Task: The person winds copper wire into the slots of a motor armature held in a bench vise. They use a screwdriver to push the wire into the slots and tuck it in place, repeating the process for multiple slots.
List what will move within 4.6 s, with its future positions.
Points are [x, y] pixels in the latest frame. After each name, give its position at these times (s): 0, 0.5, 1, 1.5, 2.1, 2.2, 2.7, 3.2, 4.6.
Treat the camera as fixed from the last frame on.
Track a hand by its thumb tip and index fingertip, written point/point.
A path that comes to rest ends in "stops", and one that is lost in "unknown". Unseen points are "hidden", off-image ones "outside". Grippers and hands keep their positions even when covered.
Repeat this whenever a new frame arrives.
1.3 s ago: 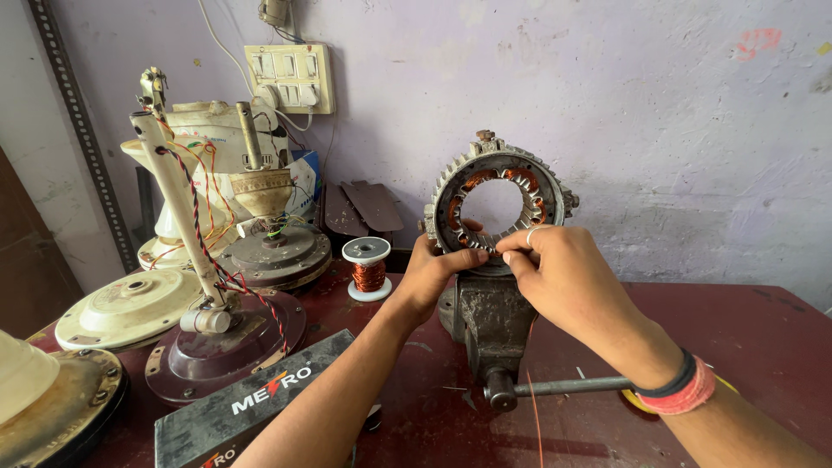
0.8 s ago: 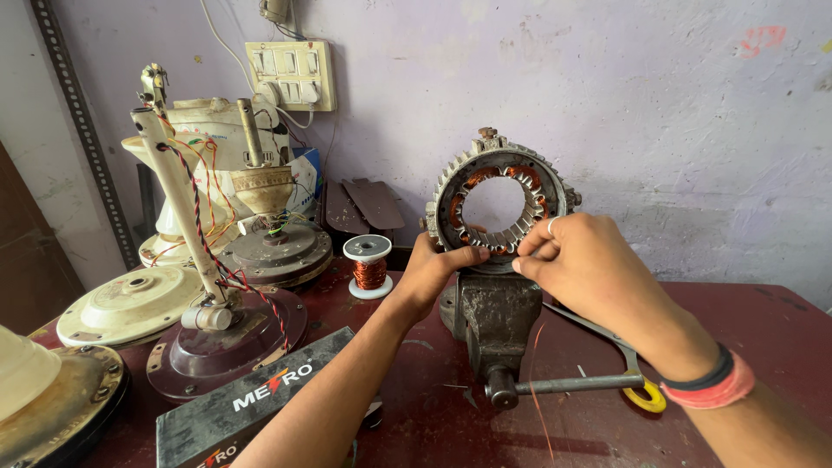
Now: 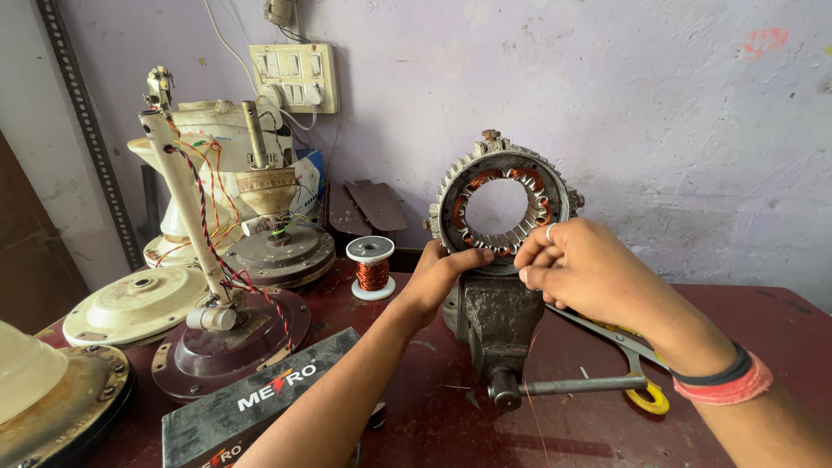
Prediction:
loose copper wire strand: [526, 364] [525, 361] [527, 371] [532, 378] [491, 392] [483, 377] [529, 303] [526, 310] [529, 325]
left hand: [485, 256]/[492, 252] [483, 253]/[479, 239] [486, 253]/[484, 243] [486, 255]/[490, 249] [486, 256]/[487, 247] [487, 256]/[486, 247] [486, 255]/[483, 244] [487, 258]/[488, 244] [490, 251]/[479, 224]
right hand: [520, 273]/[521, 275] [513, 303]/[516, 305] [514, 276]/[512, 277] [532, 312]/[527, 299] [514, 341]/[513, 338] [511, 354]/[501, 354] [568, 194]/[588, 171] [515, 241]/[514, 235] [506, 257]/[509, 236]

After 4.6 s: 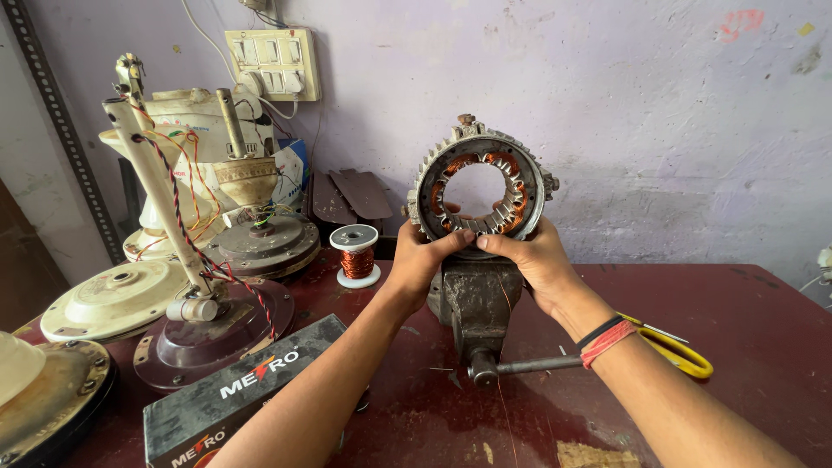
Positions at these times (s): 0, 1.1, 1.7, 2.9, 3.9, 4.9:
loose copper wire strand: [507, 307] [504, 306] [506, 314] [468, 358] hidden [479, 395]
right hand: [483, 241]/[486, 220] [502, 224]/[501, 208] [517, 268]/[485, 256] [495, 270]/[494, 262] outside [492, 233]/[497, 212]

